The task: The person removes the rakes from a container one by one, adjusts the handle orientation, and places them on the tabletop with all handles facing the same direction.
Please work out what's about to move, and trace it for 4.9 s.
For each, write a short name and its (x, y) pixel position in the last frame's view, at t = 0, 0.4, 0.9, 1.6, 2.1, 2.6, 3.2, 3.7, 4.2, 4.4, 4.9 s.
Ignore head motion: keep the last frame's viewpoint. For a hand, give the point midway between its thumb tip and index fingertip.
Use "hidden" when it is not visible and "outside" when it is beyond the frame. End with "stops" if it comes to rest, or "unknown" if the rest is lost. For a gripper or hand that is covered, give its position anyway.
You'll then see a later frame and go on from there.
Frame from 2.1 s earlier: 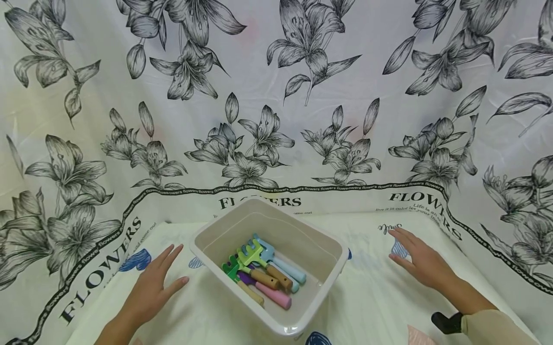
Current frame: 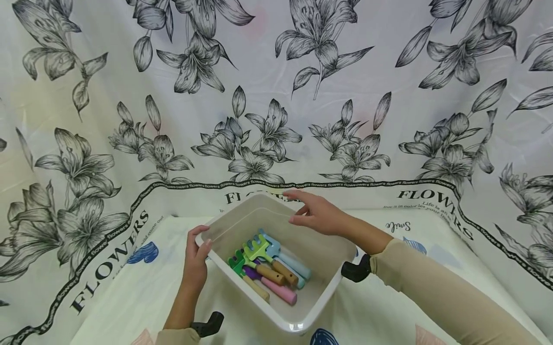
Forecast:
light green rake with wooden handle: (272, 262) (272, 262) (272, 262) (272, 262) (270, 264) (266, 256) (262, 239) (251, 224) (250, 210) (256, 200) (285, 182)
right hand: (280, 207) (258, 218) (241, 232) (251, 259) (251, 276) (251, 260) (254, 238) (250, 218) (257, 211) (263, 202) (290, 185)

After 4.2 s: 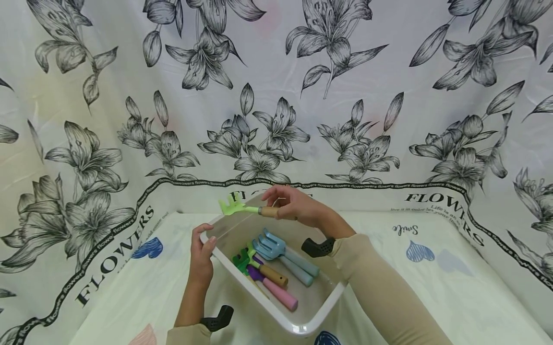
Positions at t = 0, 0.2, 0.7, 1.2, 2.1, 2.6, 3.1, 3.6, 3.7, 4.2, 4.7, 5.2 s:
light green rake with wooden handle: (257, 210) (263, 200) (293, 182) (321, 181) (353, 211) (358, 234) (358, 233) stops
right hand: (263, 210) (270, 201) (298, 186) (322, 184) (350, 209) (354, 234) (356, 242) (354, 238) (353, 238) (354, 233) (357, 194) (333, 173)

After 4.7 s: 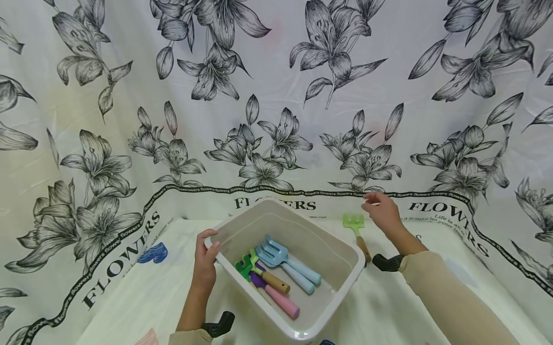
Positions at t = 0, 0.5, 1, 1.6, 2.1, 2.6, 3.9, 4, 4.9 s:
light green rake with wooden handle: (263, 274) (263, 274) (263, 274) (263, 274) (263, 274) (263, 274) (259, 258) stops
right hand: (359, 201) (335, 180) (294, 181) (255, 203) (249, 232) (250, 263) (252, 249) (253, 244) (256, 234)

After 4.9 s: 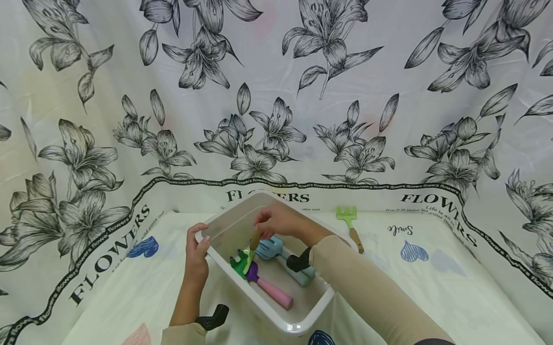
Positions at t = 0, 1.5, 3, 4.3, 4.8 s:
light green rake with wooden handle: (252, 250) (283, 189) (361, 220) (378, 230) (377, 228)
right hand: (249, 229) (299, 169) (371, 222) (387, 249) (385, 248)

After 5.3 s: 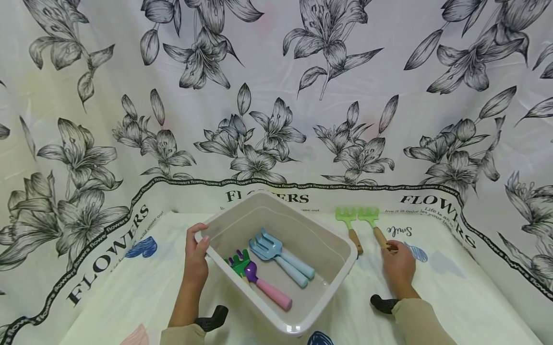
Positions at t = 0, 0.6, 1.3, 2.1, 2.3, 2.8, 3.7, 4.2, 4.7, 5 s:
right hand: (383, 248) (382, 248) (389, 243) (375, 185) (356, 176) (312, 165) (253, 182) (247, 207) (256, 237) (261, 252)

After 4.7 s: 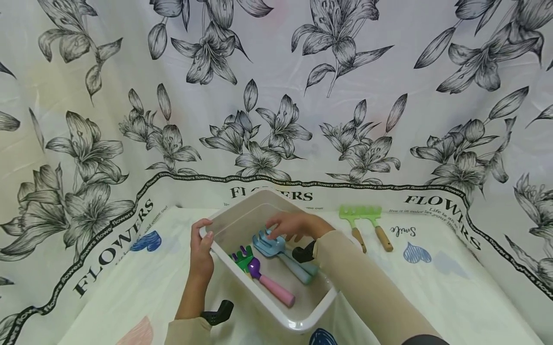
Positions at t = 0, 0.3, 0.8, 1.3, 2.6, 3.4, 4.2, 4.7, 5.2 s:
light blue plastic rake: (288, 251) (288, 251) (288, 254) (286, 256) (278, 244) (272, 233) (289, 219) (307, 218) (339, 212)
right hand: (260, 234) (265, 249) (271, 263) (270, 268) (271, 247) (267, 232) (287, 223) (310, 227) (339, 220)

